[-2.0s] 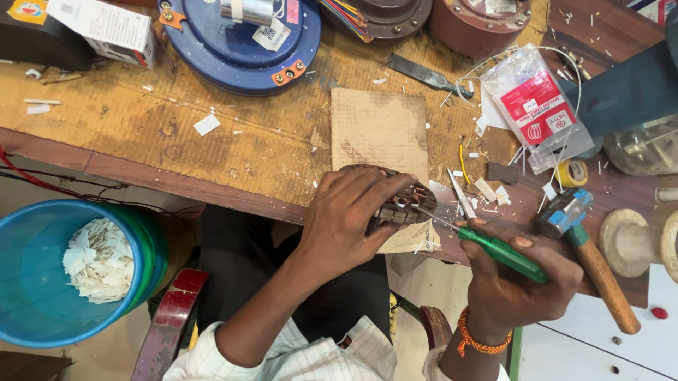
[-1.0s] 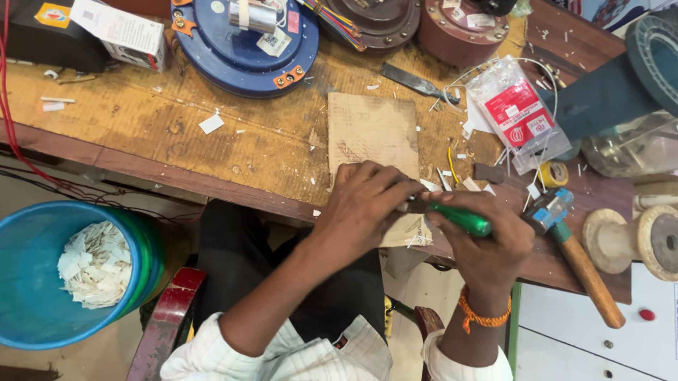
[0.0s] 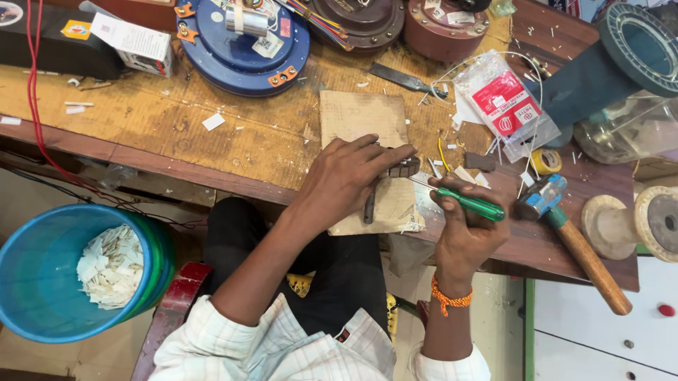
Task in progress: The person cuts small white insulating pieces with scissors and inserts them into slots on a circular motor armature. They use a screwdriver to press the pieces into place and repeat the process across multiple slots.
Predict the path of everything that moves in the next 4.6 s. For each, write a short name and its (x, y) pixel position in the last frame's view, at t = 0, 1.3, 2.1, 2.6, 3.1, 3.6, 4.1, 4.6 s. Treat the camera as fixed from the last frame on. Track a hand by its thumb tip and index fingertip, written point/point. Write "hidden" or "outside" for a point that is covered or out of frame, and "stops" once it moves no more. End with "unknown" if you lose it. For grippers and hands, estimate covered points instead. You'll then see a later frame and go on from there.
circular motor armature with shaft: (383, 165) (373, 164) (368, 166) stops
green-handled screwdriver: (461, 200) (466, 129) (453, 107) stops
blue-headed hammer with wooden handle: (574, 239) (574, 239) (574, 239) (582, 248) (589, 239) stops
small white insulating piece: (482, 180) (482, 180) (482, 180) (482, 180) (483, 188) (405, 300) (372, 291) hidden
left hand: (376, 179)/(408, 146) (373, 197)/(387, 147) (257, 225)/(300, 199) (243, 264)/(285, 234) (263, 274)/(291, 266) (374, 317)/(383, 289) (368, 295)/(367, 288) (403, 287)/(401, 276)
right hand: (443, 193)/(465, 188) (500, 147)/(518, 126) (479, 188)/(484, 178) (531, 206)/(539, 200) (480, 198)/(498, 161) (414, 304)/(426, 281) (375, 300)/(373, 290) (476, 246)/(479, 233)

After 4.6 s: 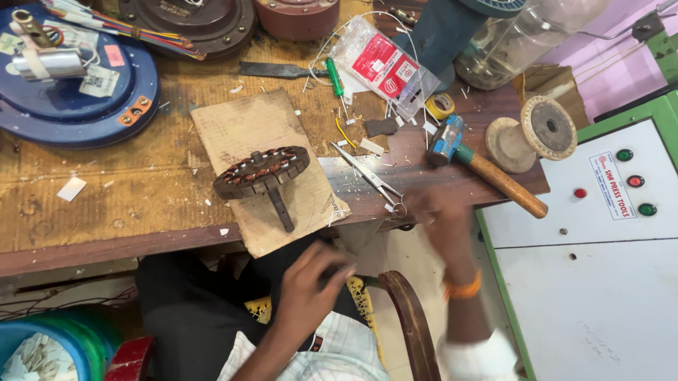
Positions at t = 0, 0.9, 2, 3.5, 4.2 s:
metal scissors: (373, 180) (373, 180) (373, 180) (373, 180) (387, 199)
small white insulating piece: hidden hidden (388, 209) (348, 278) (366, 271)
left hand: (350, 272)/(344, 263) (384, 213)/(385, 195) (381, 211)/(379, 201) (352, 279)/(351, 273) (366, 272)/(369, 258)
right hand: (405, 206)/(404, 192) (423, 110)/(417, 100) (392, 219)/(395, 209) (353, 281)/(360, 273) (404, 236)/(415, 204)

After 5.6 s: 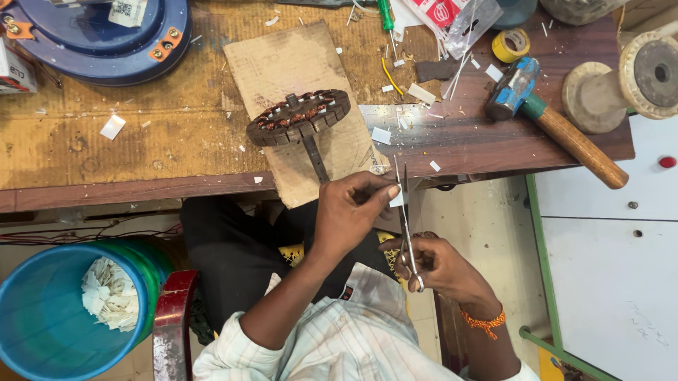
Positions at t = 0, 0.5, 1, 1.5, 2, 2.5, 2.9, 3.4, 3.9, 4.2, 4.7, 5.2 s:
metal scissors: (406, 228) (405, 226) (415, 222) (451, 198) (458, 209) (423, 194) (461, 171) (390, 226) (391, 227) (390, 224) (397, 226) (412, 217)
small white insulating piece: (396, 198) (393, 195) (389, 192) (384, 219) (396, 222) (392, 220) (396, 204) (379, 185) (377, 188) (375, 188) (374, 185) (383, 181)
left hand: (394, 189)/(393, 189) (392, 187)/(391, 187) (387, 184)/(387, 186) (385, 226)/(391, 186) (392, 224)/(393, 213) (393, 225)/(386, 221) (388, 209)/(392, 194) (375, 183)/(375, 181) (374, 184)/(374, 181) (372, 182)/(373, 180) (368, 179)/(369, 177) (373, 182)/(378, 168)
right hand: (397, 285)/(381, 251) (402, 282)/(389, 258) (410, 273)/(403, 262) (405, 221)/(409, 194) (401, 231)/(407, 218) (391, 220)/(399, 206) (403, 210)/(411, 193) (383, 281)/(367, 249) (388, 283)/(373, 248) (387, 280)/(375, 252) (398, 276)/(391, 261) (401, 267)/(392, 241)

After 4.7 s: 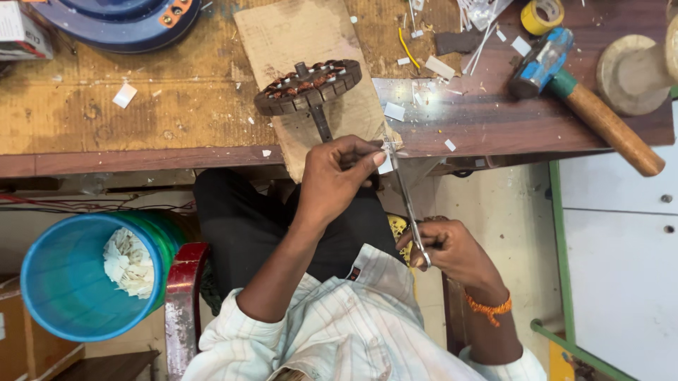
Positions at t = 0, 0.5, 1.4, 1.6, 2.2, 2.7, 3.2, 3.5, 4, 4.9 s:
metal scissors: (408, 206) (424, 198) (411, 208) (411, 209) (409, 203) (490, 174) (508, 177) (507, 173) (421, 196) (417, 200)
small white insulating piece: (386, 163) (395, 159) (396, 170) (397, 170) (394, 170) (380, 154) (422, 200) (428, 206) (404, 173) (410, 162)
left hand: (380, 156)/(381, 155) (385, 159)/(390, 146) (390, 166)/(393, 166) (391, 166)/(393, 168) (390, 166)/(391, 169) (379, 160)/(380, 151) (422, 209)/(415, 201) (427, 218)/(429, 197) (398, 174)/(400, 168) (405, 160)/(407, 159)
right hand: (407, 258)/(401, 243) (411, 249)/(402, 222) (410, 259)/(397, 236) (412, 258)/(399, 238) (410, 259)/(400, 240) (436, 220)/(432, 200) (431, 203)/(444, 186) (439, 208)/(449, 193) (403, 254)/(396, 227) (405, 258)/(396, 230)

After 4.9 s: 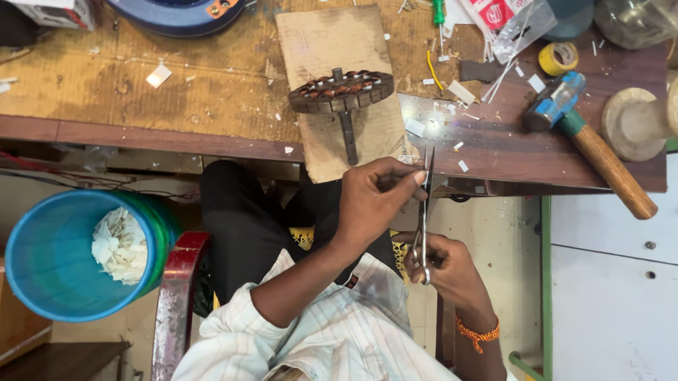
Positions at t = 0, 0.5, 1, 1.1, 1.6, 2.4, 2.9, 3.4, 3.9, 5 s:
metal scissors: (424, 217) (442, 193) (447, 102) (452, 106) (449, 100) stops
small white insulating piece: (423, 179) (401, 164) (380, 192) (375, 189) (375, 185) (379, 189) (375, 185) (387, 178) (379, 174) (382, 179)
left hand: (418, 176)/(420, 175) (398, 165)/(400, 162) (377, 195)/(373, 189) (371, 194)/(368, 187) (368, 184)/(367, 182) (369, 192)/(371, 187) (364, 189)/(363, 181) (376, 183)/(375, 169) (371, 179)/(373, 170) (374, 189)/(371, 180)
right hand: (404, 273)/(397, 244) (426, 252)/(422, 232) (476, 150)/(486, 127) (473, 142)/(479, 122) (386, 192)/(386, 175) (385, 193)/(388, 181) (381, 185)/(381, 179) (394, 174)/(398, 165) (388, 175)/(390, 166) (390, 181)/(387, 172)

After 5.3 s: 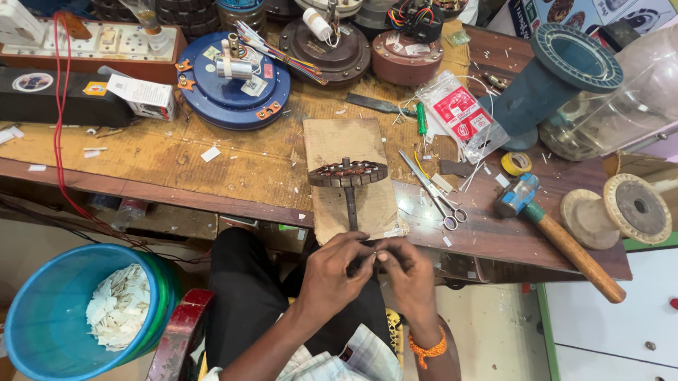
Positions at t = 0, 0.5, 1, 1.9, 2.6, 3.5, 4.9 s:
small white insulating piece: (376, 254) (382, 257) (381, 273) (385, 291) (425, 277) (371, 193) (381, 179)
left hand: (373, 260)/(368, 249) (376, 257)/(372, 251) (374, 289)/(374, 271) (377, 298)/(378, 287) (346, 207)/(356, 164) (346, 187)/(349, 158) (356, 187)/(362, 165)
right hand: (380, 252)/(378, 247) (389, 252)/(391, 246) (389, 270)/(391, 261) (394, 288)/(389, 280) (428, 278)/(428, 273) (375, 192)/(378, 190) (385, 180)/(391, 175)

